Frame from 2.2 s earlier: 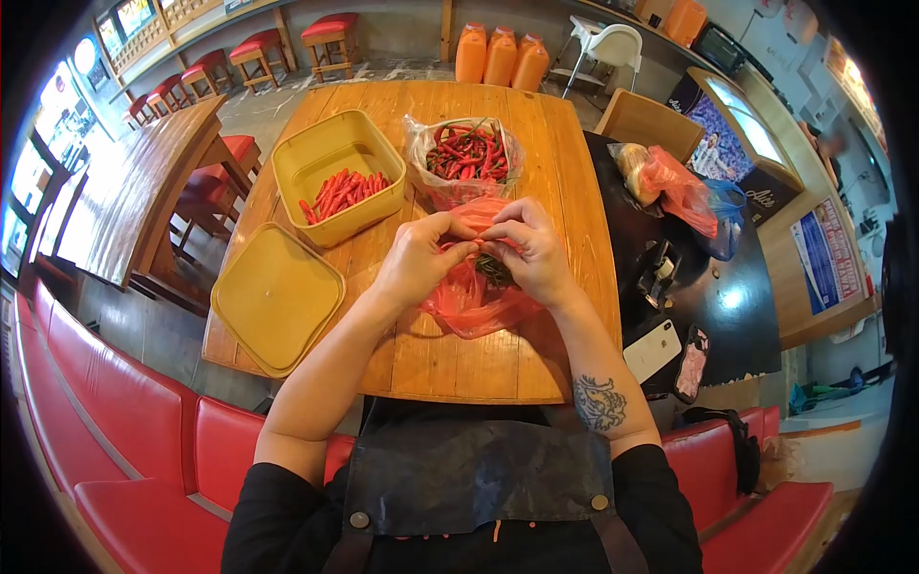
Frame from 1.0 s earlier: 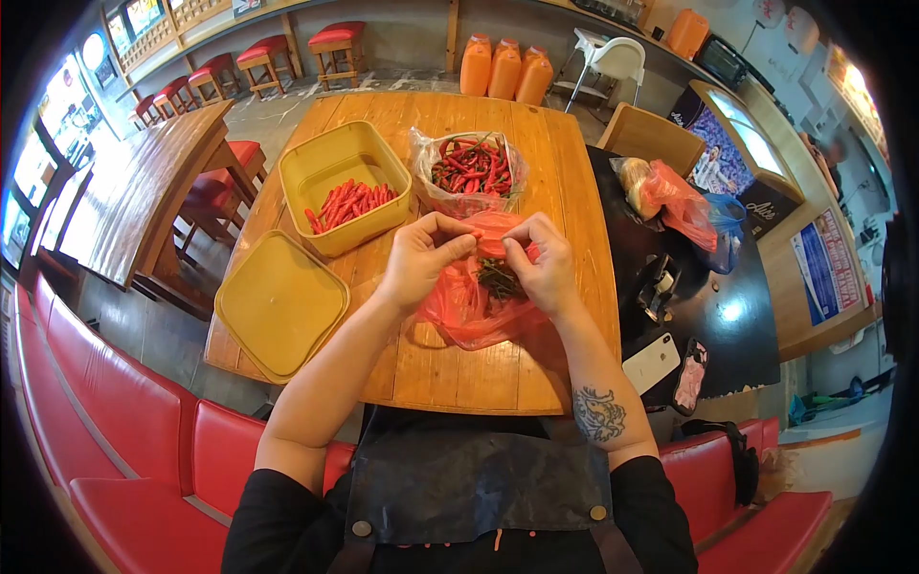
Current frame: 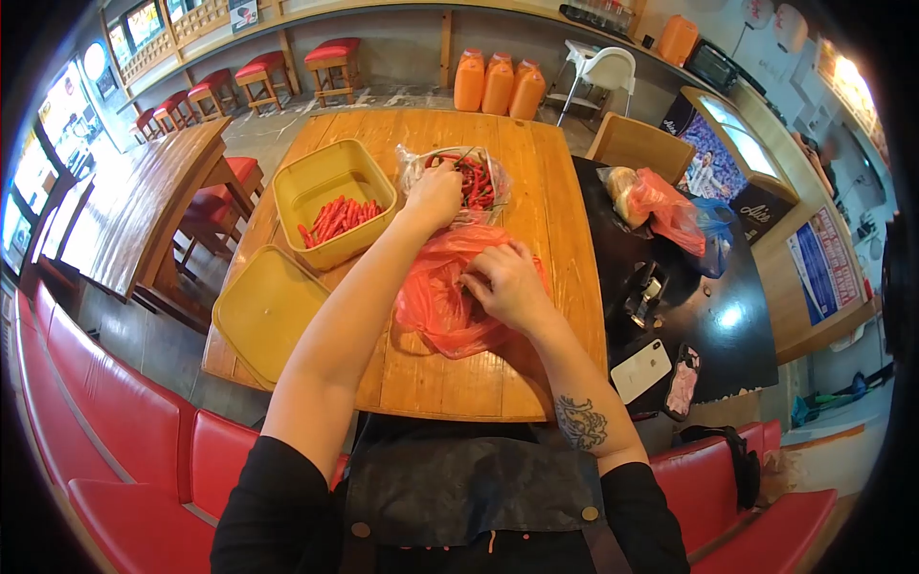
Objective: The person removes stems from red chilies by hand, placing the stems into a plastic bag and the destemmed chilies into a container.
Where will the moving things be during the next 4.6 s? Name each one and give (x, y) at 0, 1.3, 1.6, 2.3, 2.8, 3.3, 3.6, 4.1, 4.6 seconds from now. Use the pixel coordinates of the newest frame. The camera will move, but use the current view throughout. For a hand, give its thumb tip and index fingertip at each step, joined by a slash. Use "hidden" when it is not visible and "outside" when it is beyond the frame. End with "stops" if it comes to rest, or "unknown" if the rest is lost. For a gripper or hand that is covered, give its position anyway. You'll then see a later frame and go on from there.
small bunch of red chilies: hidden (456, 264) (456, 264) (441, 253) (345, 212) hidden hidden hidden hidden
left hand: (460, 192)/(459, 185) (455, 270)/(453, 263) (457, 270)/(452, 261) (440, 252)/(437, 243) (356, 205)/(346, 202) (432, 229)/(435, 216) (451, 228)/(457, 217) (453, 224)/(444, 211) (451, 198)/(446, 188)
right hand: (466, 279)/(473, 273) (470, 268)/(476, 265) (472, 268)/(480, 266) (476, 264)/(481, 262) (474, 278)/(478, 274) stops

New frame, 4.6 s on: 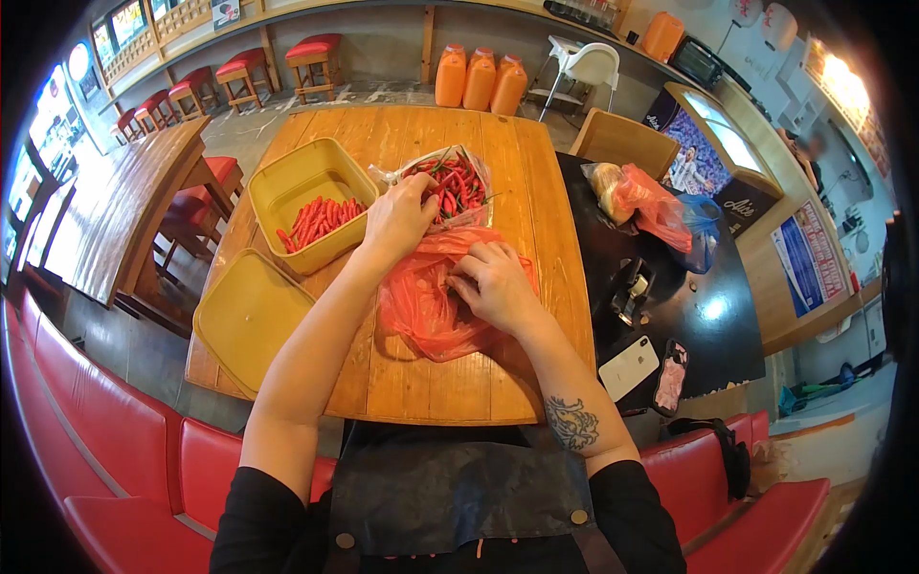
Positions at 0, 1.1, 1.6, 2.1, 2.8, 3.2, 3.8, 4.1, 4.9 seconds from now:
small bunch of red chilies: (429, 192) (421, 230) (445, 250) (435, 242) (436, 257) (439, 256) (442, 258) (445, 257) (340, 201)
left hand: (434, 197)/(429, 186) (428, 231)/(424, 223) (447, 256)/(442, 248) (431, 244)/(436, 236) (439, 264)/(441, 251) (441, 263)/(440, 248) (446, 265)/(437, 253) (449, 264)/(438, 257) (360, 200)/(358, 187)
right hand: (454, 280)/(461, 273) (449, 270)/(455, 231) (450, 261)/(451, 245) (455, 261)/(457, 253) (458, 264)/(461, 245) (461, 263)/(463, 252) (464, 261)/(470, 258) (462, 262)/(472, 262) (476, 253)/(484, 253)

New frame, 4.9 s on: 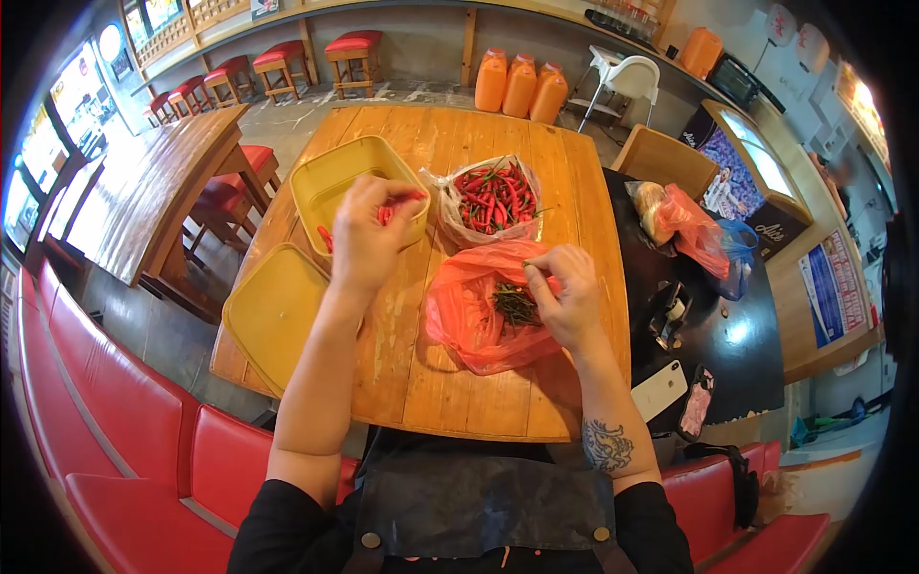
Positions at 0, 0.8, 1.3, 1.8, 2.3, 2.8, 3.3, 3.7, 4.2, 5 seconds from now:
small bunch of red chilies: hidden hidden (499, 185) (501, 262) (500, 268) (507, 273) (448, 226) (376, 188) hidden hidden
left hand: (415, 205)/(414, 192) (489, 206)/(482, 199) (504, 192)/(498, 185) (501, 266)/(498, 253) (502, 276)/(504, 262) (509, 278)/(503, 267) (458, 227)/(454, 221) (368, 191)/(370, 180) (494, 220)/(482, 212) (484, 221)/(481, 213)
right hand: (531, 270)/(538, 271) (502, 296)/(510, 290) (520, 274)/(531, 256) (521, 273)/(526, 265) (519, 279)/(525, 273) (520, 277)/(535, 279) (535, 272)/(545, 276) (510, 290)/(512, 288) (504, 295)/(508, 288) (511, 289)/(514, 283)

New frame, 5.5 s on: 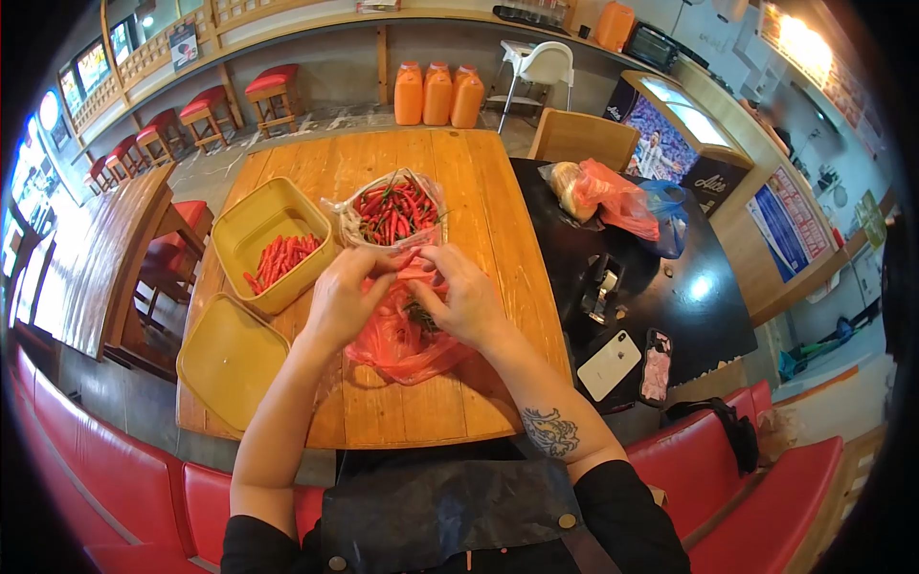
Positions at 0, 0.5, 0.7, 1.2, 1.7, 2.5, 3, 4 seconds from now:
small bunch of red chilies: (402, 258) (390, 278) (393, 282) (396, 283) (396, 288) (402, 290) (295, 239) hidden
left hand: (388, 275)/(386, 265) (396, 282)/(393, 267) (398, 283)/(394, 274) (398, 290)/(392, 279) (396, 290)/(390, 282) (408, 293)/(396, 294) (299, 241)/(299, 234) (389, 208)/(375, 197)
right hand: (414, 283)/(416, 263) (408, 291)/(409, 279) (406, 292)/(404, 272) (413, 290)/(412, 278) (416, 288)/(419, 282) (418, 290)/(426, 286) (423, 283)/(427, 282) (416, 293)/(416, 283)

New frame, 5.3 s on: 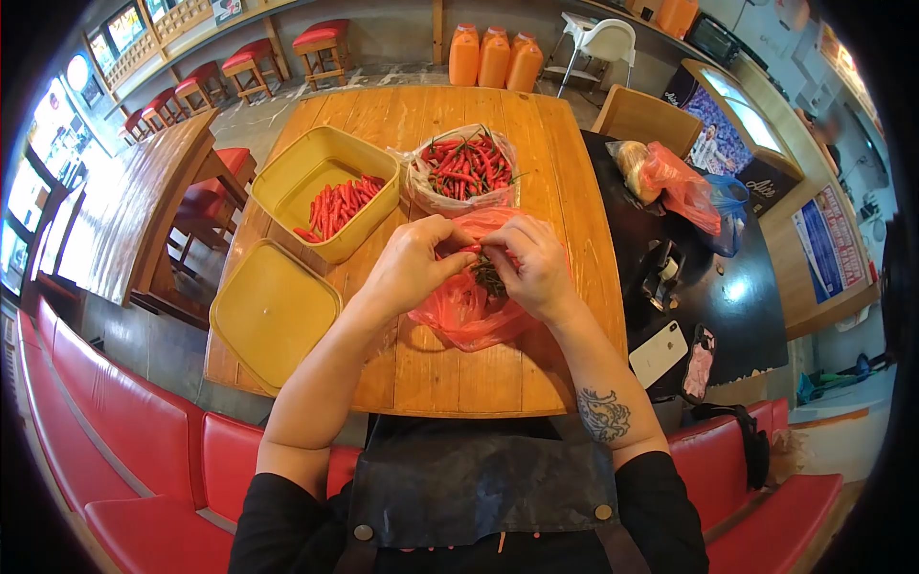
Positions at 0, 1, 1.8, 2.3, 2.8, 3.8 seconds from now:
small bunch of red chilies: (468, 248) (356, 185) hidden hidden hidden hidden
small bunch of red chilies: hidden hidden (462, 171) (468, 236) (443, 220) (441, 216)
left hand: (470, 257)/(463, 243) (368, 177)/(363, 158) (458, 179)/(455, 170) (464, 251)/(461, 238) (449, 227)/(444, 218) (446, 226)/(443, 218)
right hand: (487, 250)/(492, 244) (496, 251)/(492, 245) (492, 251)/(490, 244) (481, 252)/(482, 227) (490, 250)/(489, 230) (481, 172)/(483, 170)

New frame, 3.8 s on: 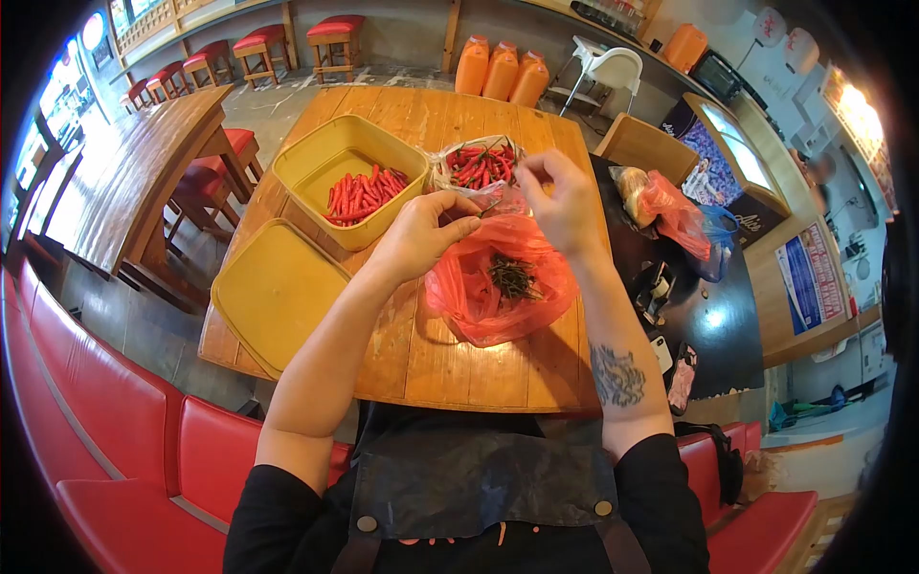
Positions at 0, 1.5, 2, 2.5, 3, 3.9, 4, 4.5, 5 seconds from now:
small bunch of red chilies: (471, 215) (481, 236) (497, 245) (496, 241) (498, 245) (486, 245) (483, 242) (494, 247) (497, 257)
left hand: (475, 226)/(471, 217) (478, 242)/(476, 227) (494, 251)/(488, 238) (500, 247)/(494, 244) (498, 251)/(496, 247) (493, 248)/(492, 234) (493, 247)/(492, 234) (494, 253)/(494, 247) (495, 258)/(501, 251)
right hand: (516, 179)/(517, 178) (493, 249)/(494, 229) (509, 244)/(518, 244) (509, 246)/(523, 249) (514, 248)/(527, 249) (510, 246)/(513, 239) (510, 247)/(514, 239) (511, 255)/(514, 250) (513, 256)/(511, 258)

